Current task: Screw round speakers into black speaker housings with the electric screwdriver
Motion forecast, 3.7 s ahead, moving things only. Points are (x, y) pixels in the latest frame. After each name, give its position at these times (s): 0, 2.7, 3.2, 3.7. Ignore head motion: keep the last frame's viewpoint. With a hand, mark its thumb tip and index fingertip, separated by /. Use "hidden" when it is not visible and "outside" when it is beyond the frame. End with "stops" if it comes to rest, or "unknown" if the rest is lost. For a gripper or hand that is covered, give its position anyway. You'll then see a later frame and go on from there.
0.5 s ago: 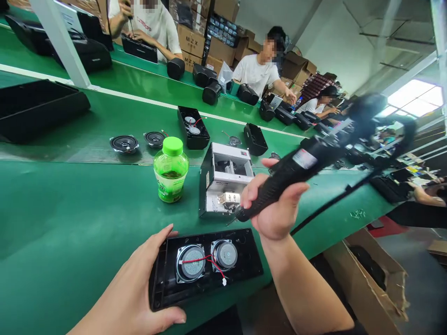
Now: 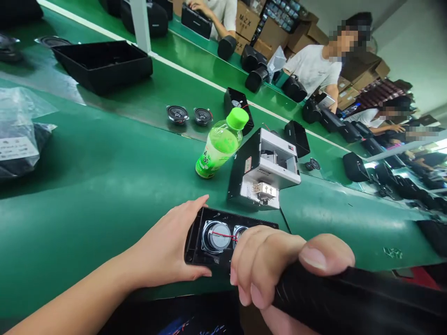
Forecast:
black electric screwdriver: (342, 300) (299, 223) (300, 214) (301, 205)
black speaker housing: (227, 242) (148, 66) (171, 80) (187, 91)
round speaker with red wire: (177, 114) (177, 114) (177, 114) (212, 118)
left hand: (204, 270)/(206, 198) (134, 75)/(116, 62) unknown

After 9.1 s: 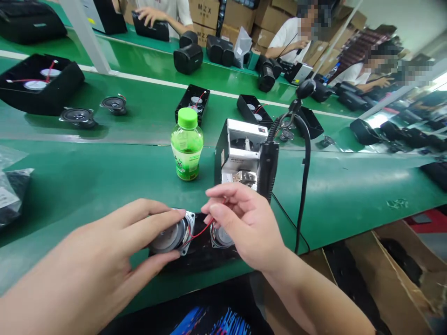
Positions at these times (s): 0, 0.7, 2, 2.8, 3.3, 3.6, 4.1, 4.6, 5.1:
black electric screwdriver: (267, 172) (267, 172) (272, 175) (330, 180) (420, 126) (349, 122) (367, 170) (317, 167) (308, 168)
black speaker housing: (199, 247) (201, 238) (199, 234) (188, 240) (195, 235) (202, 237) (194, 240) (193, 243) (191, 243)
round speaker with red wire: (171, 233) (190, 237) (197, 228) hidden hidden hidden hidden hidden hidden
left hand: (169, 241)/(179, 225) (175, 243)/(193, 233) (205, 239)/(215, 226) (206, 237)/(216, 227) (209, 238)/(225, 223) (214, 242)/(224, 225) (213, 242)/(223, 227) (211, 242)/(222, 232) (211, 243)/(218, 234)
right hand: (199, 214)/(199, 198) (223, 245)/(222, 252) (257, 180)/(267, 159) (334, 185)/(306, 167) unknown

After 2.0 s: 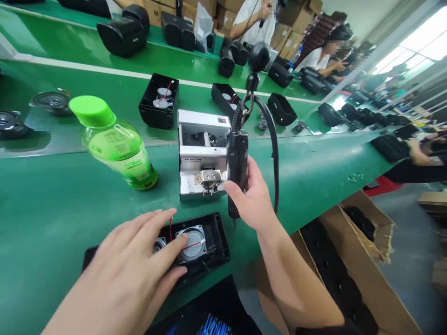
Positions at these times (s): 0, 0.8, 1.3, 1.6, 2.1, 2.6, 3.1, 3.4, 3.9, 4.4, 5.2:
black electric screwdriver: (237, 172) (289, 175) hidden hidden hidden (249, 175) (240, 177) (226, 190) (234, 209) hidden hidden
black speaker housing: (161, 253) (151, 261) (159, 253) (171, 251) (160, 257) (157, 263) (157, 262) (158, 259) (161, 254) (165, 252) (161, 253)
left hand: (168, 257)/(181, 239) (175, 251)/(187, 236) (179, 251)/(195, 231) (186, 254)/(196, 232) (185, 253)/(194, 236) (181, 255)/(192, 242) (181, 257)/(189, 245) (181, 256)/(192, 240) (182, 256)/(192, 237) (182, 256)/(191, 239) (186, 252)/(192, 238)
right hand: (221, 180)/(234, 154) (295, 178)/(269, 159) unknown

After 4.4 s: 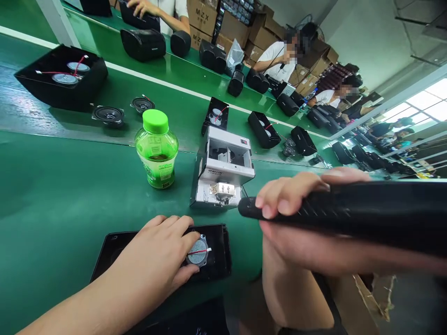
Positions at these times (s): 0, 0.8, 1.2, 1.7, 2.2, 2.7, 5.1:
black electric screwdriver: (342, 209) (334, 256) (296, 278) (277, 279) (281, 325) (331, 219) hidden
left hand: (180, 263)/(192, 247) (184, 259)/(194, 246) (187, 258)/(193, 243) (188, 260)/(194, 245) (188, 260)/(193, 247) (184, 256)/(195, 257) (151, 258)/(163, 272)

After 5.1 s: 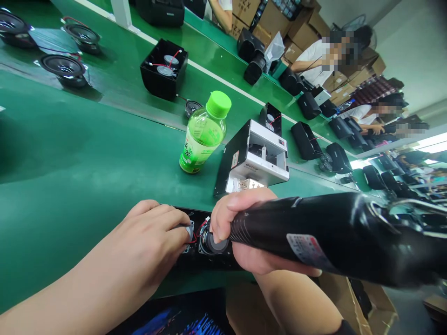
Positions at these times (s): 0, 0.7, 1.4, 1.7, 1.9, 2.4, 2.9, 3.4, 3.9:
black electric screwdriver: hidden (338, 221) (380, 171) (396, 311) (317, 316) (286, 298) (210, 272) outside hidden
round speaker with red wire: (186, 234) (180, 235) (177, 236) (178, 234) (180, 236) (181, 235) (182, 237) (180, 238) (177, 236)
left hand: (182, 234)/(189, 249) (179, 236)/(186, 234) (172, 238)/(182, 223) (176, 235)/(185, 224) (178, 236)/(186, 224) (180, 239)/(187, 227) (179, 242)/(187, 229) (164, 244)/(185, 227) (161, 240)/(181, 226)

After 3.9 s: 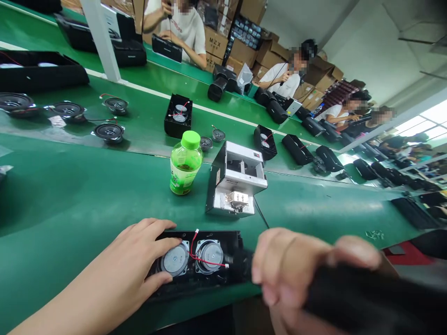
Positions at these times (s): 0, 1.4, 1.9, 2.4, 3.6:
black electric screwdriver: hidden (247, 197) (238, 207) (230, 216) hidden
left hand: (159, 265)/(178, 247) (163, 271)/(183, 250) (166, 273)/(184, 251) (167, 270)/(182, 250) (166, 266)/(182, 246)

